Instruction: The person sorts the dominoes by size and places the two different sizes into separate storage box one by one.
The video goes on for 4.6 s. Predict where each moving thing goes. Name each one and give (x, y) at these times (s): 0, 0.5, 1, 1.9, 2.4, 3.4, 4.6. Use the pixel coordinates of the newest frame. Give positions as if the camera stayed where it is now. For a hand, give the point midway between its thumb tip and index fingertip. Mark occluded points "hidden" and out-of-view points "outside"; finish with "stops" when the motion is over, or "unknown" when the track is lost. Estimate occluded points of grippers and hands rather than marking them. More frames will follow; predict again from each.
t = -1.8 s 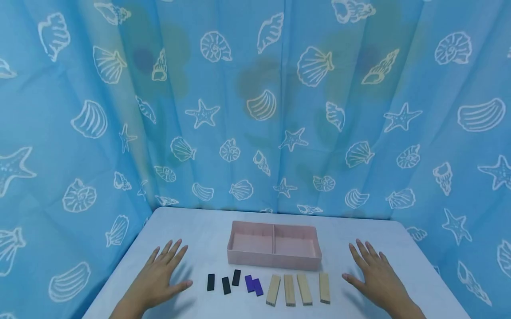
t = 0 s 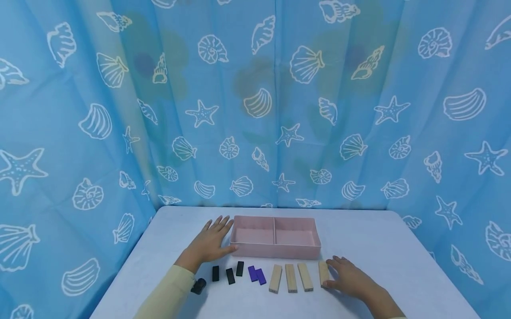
light wooden block: (324, 274) (325, 274) (317, 275) (318, 276) (313, 256) (293, 228) (280, 237)
right hand: (325, 269) (325, 270) (320, 267) (318, 263) (313, 245) (295, 218) (285, 232)

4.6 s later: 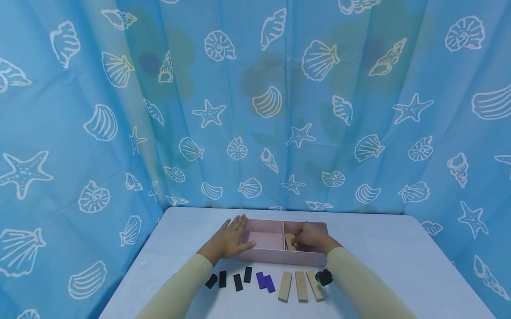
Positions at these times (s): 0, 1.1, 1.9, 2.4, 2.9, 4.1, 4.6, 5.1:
right hand: (295, 237) (290, 240) (291, 239) (304, 233) (316, 238) (315, 276) stops

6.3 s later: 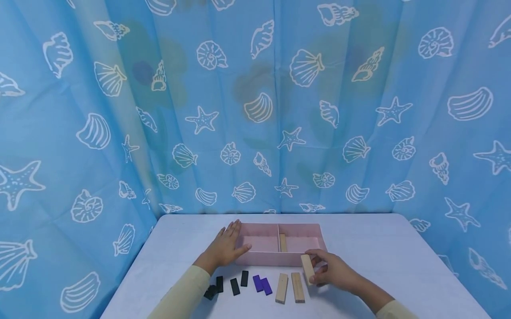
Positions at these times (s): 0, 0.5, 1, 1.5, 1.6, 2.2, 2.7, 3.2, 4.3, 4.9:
light wooden block: (308, 269) (306, 249) (301, 235) (299, 236) (298, 235) (292, 239) stops
right hand: (309, 262) (306, 242) (302, 229) (300, 229) (299, 229) (293, 234) (295, 240) stops

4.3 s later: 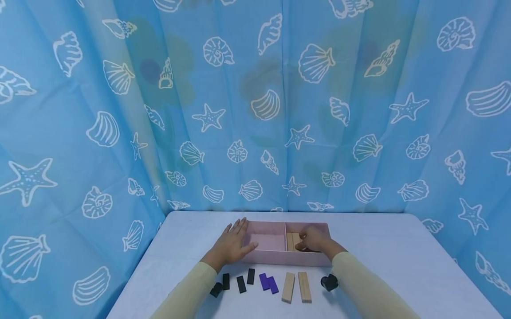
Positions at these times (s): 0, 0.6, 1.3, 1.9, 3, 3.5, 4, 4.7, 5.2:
right hand: (300, 237) (299, 241) (300, 236) (306, 241) (313, 265) (309, 275) (306, 279) stops

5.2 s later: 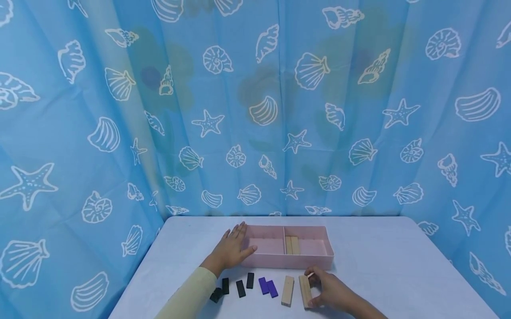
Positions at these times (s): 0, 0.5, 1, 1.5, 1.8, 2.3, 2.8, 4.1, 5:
light wooden block: (306, 292) (305, 290) (306, 283) (310, 268) (311, 259) (311, 243) (309, 237) (303, 242) (303, 245)
right hand: (308, 284) (308, 282) (310, 273) (313, 262) (313, 252) (314, 236) (312, 231) (307, 237) (309, 243)

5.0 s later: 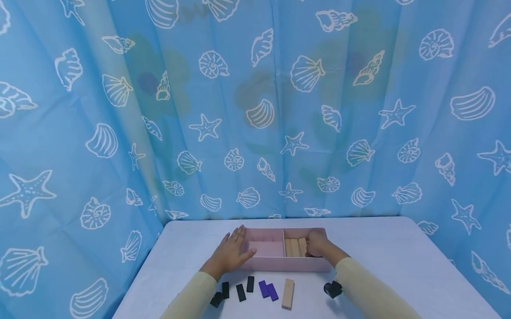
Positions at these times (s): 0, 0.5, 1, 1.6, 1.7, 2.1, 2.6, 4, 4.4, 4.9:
right hand: (309, 245) (308, 245) (308, 242) (306, 242) (307, 240) (308, 239) (312, 240) (309, 262) (302, 274) (296, 279)

